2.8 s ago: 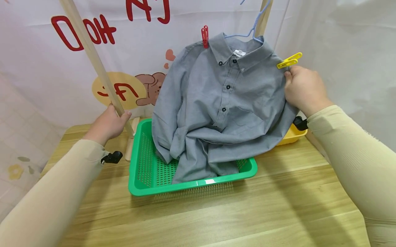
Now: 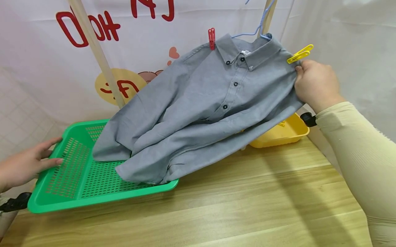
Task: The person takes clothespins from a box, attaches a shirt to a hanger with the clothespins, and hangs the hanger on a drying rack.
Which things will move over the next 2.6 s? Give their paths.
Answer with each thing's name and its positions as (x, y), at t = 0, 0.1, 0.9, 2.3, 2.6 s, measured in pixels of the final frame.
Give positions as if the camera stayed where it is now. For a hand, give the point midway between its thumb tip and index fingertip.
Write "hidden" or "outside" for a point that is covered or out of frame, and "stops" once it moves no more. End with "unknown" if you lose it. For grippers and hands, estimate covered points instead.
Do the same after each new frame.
green plastic basket: (105, 164) (105, 164) (113, 162) (90, 160) (91, 161)
left hand: (59, 147) (58, 148) (131, 189) (91, 190) (90, 190)

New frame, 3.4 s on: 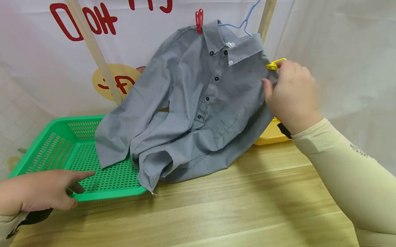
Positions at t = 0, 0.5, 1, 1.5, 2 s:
grey shirt pinned to a blue hanger: (196, 106) (196, 107) (197, 107) (201, 105) (217, 105)
left hand: (83, 188) (97, 188) (99, 189) stops
right hand: (275, 73) (190, 121) (161, 137) (198, 127) (220, 130)

